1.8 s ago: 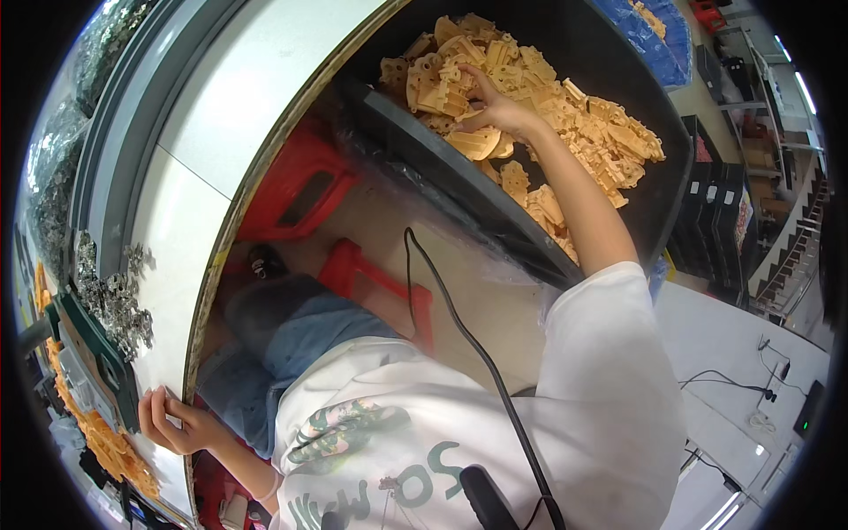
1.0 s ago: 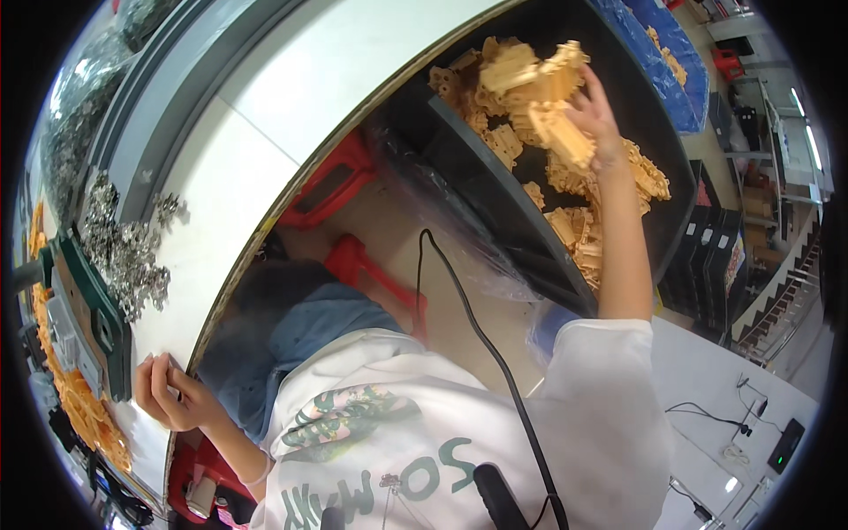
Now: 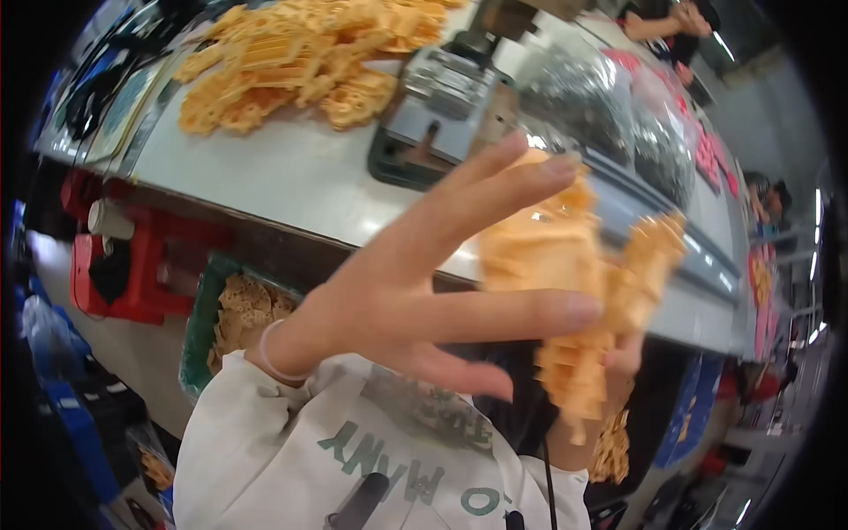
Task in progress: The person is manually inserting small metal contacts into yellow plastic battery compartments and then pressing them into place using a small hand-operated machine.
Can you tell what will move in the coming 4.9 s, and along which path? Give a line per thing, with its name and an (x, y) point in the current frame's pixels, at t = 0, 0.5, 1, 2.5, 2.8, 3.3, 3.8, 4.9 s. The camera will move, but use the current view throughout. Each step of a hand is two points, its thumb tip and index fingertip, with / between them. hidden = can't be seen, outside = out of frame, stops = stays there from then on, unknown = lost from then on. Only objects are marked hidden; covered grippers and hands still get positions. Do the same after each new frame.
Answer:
bunch of yellow plastic battery compartments: (576, 278) outside (292, 28) hidden hidden hidden hidden hidden
left hand: (503, 398)/(576, 303) (230, 18)/outside (268, 63)/(261, 35) (502, 258)/(513, 256) (502, 260)/(508, 256) (502, 260)/(509, 259) (506, 265)/(510, 265) (499, 276)/(527, 279)
right hand: (589, 365)/(640, 237) outside (318, 20)/outside (588, 402)/(607, 382) (581, 407)/(596, 387) (612, 367)/(638, 354) (594, 380)/(623, 369) (642, 361)/(642, 305)

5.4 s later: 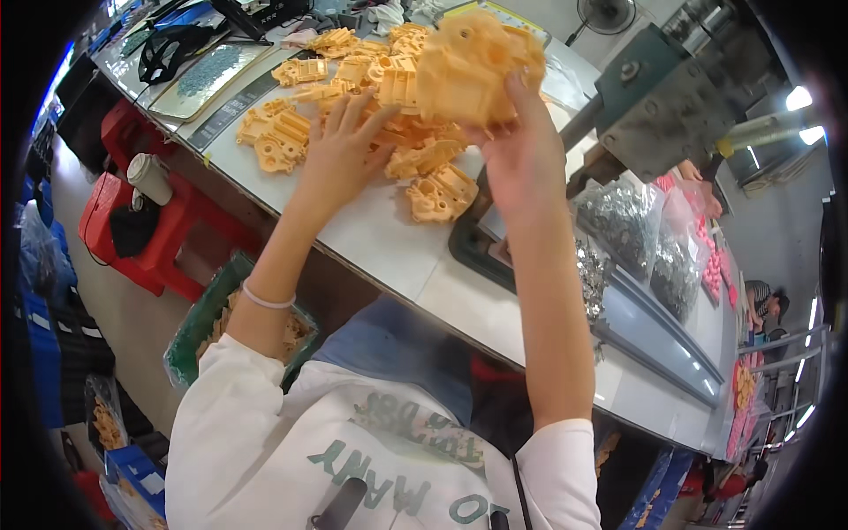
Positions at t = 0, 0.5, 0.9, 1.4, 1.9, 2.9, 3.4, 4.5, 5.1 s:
bunch of yellow plastic battery compartments: (477, 72) (425, 76) hidden hidden hidden hidden hidden hidden hidden
bunch of yellow plastic battery compartments: hidden hidden hidden hidden hidden hidden (560, 450) (603, 483) (610, 438)
left hand: (387, 147)/(392, 107) (375, 147)/(377, 115) (410, 210)/(424, 185) (455, 274)/(464, 256) (442, 263)/(448, 245) (434, 259)/(445, 241) (432, 262)/(444, 247) (427, 267)/(442, 260) (595, 423)/(590, 408)
right hand: (507, 78)/(509, 73) (479, 267)/(475, 224) (618, 447)/(625, 430) (586, 456)/(596, 447) (564, 437)/(584, 425) (564, 448)/(565, 443) (561, 456)/(564, 448) (616, 497)/(616, 486) (629, 471)/(634, 449)

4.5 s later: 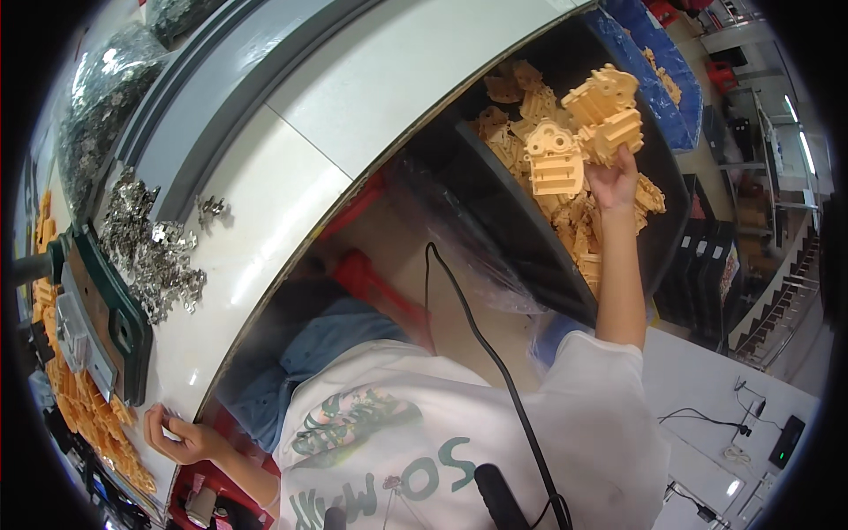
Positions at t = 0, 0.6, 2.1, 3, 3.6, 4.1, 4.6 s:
bunch of yellow plastic battery compartments: (587, 132) (469, 159) (72, 386) (64, 349) hidden hidden hidden
yellow plastic battery compartment: hidden hidden hidden (68, 381) (142, 429) (170, 434) (162, 438)
left hand: (162, 421)/(153, 405) (313, 322)/(328, 248) (85, 458)/(81, 438) (73, 396)/(64, 392) (165, 446)/(159, 455) (131, 441)/(128, 379) (131, 431)/(119, 402)
right hand: (619, 146)/(604, 126) (540, 234)/(512, 147) unknown

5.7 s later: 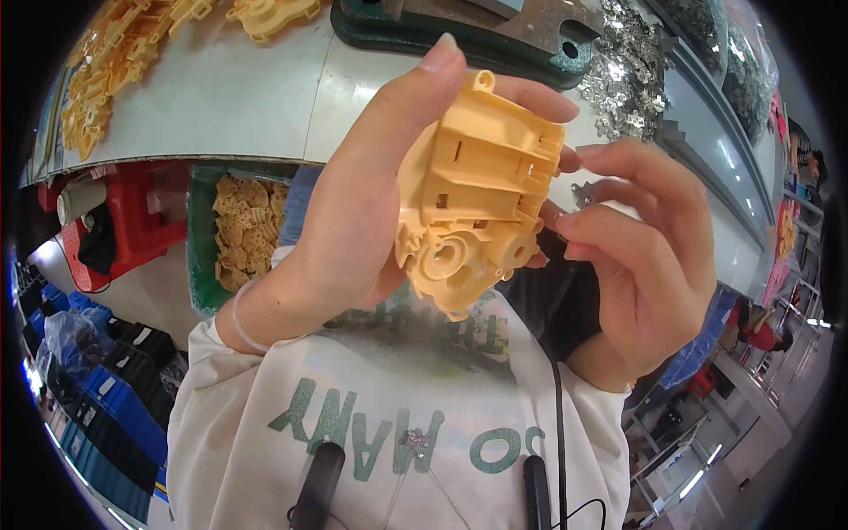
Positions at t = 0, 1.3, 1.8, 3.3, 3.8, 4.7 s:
yellow plastic battery compartment: (477, 192) (495, 218) (499, 226) (457, 196) (437, 159) (487, 186)
small metal contact: (551, 221) (540, 218) (539, 218) (521, 204) (502, 162) (542, 199)
small metal contact: hidden hidden hidden hidden (619, 22) (605, 87)
left hand: (421, 32)/(552, 110) (430, 44)/(589, 121) (472, 63)/(572, 134) (361, 47)/(509, 106) (325, 25)/(474, 68) (418, 19)/(542, 105)
right hand: (571, 219)/(579, 211) (555, 227)/(575, 214) (554, 220)/(566, 206) (679, 219)/(703, 168) (633, 27)/(629, 18) (646, 165)/(630, 132)

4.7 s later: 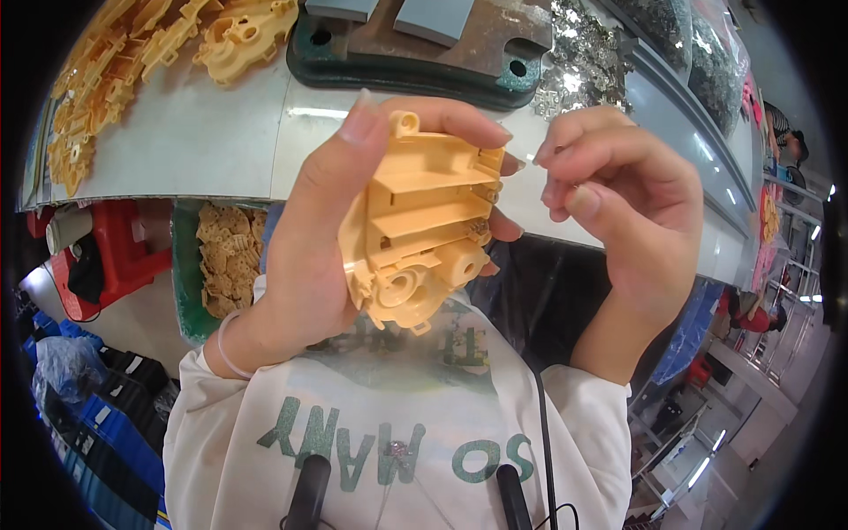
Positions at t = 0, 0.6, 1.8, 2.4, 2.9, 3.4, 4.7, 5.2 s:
yellow plastic battery compartment: (424, 223) (455, 233) (436, 232) (441, 222) (440, 252) (439, 279) outside outside
small metal contact: (552, 103) (515, 205) (523, 214) hidden hidden (514, 214) hidden hidden
left hand: (342, 78)/(480, 134) (388, 262)/(476, 161) (418, 291)/(494, 175) (426, 263)/(495, 183) (436, 257)/(501, 197) (398, 188)/(493, 200) outside outside
right hand: (585, 182)/(568, 151) (529, 217)/(554, 160) (536, 232)/(587, 184) (530, 227)/(582, 181) (536, 236)/(585, 185) (526, 224)/(558, 177) outside/(409, 0) outside

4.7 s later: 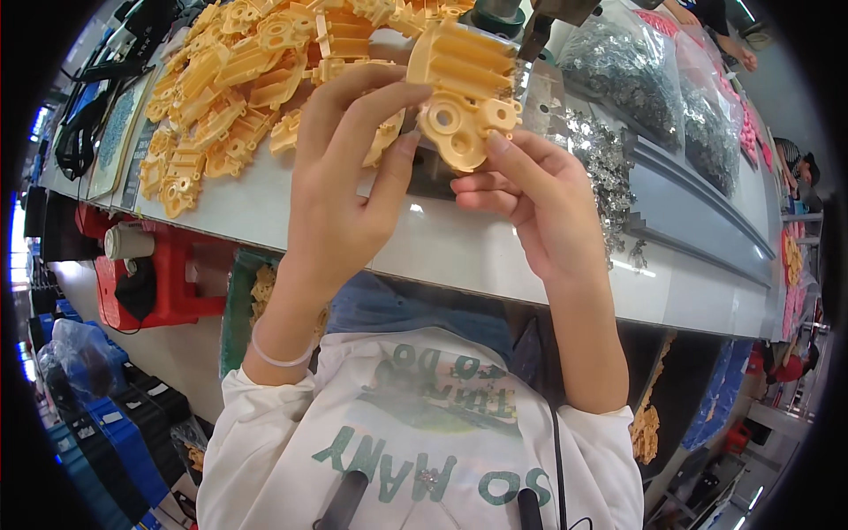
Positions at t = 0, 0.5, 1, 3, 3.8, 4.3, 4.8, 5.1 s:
yellow plastic battery compartment: (464, 93) (475, 78) (488, 73) (481, 72) (481, 74) (496, 71) (345, 183) (207, 328)
left hand: (405, 135)/(420, 96) (429, 133)/(467, 107) (440, 120)/(470, 100) (458, 120)/(469, 111) (470, 138)/(484, 117) (481, 127)/(472, 124) (251, 185)/(272, 157) (169, 303)/(178, 305)
right hand: (502, 137)/(478, 143) (510, 115)/(487, 119) (512, 109)/(490, 112) unknown

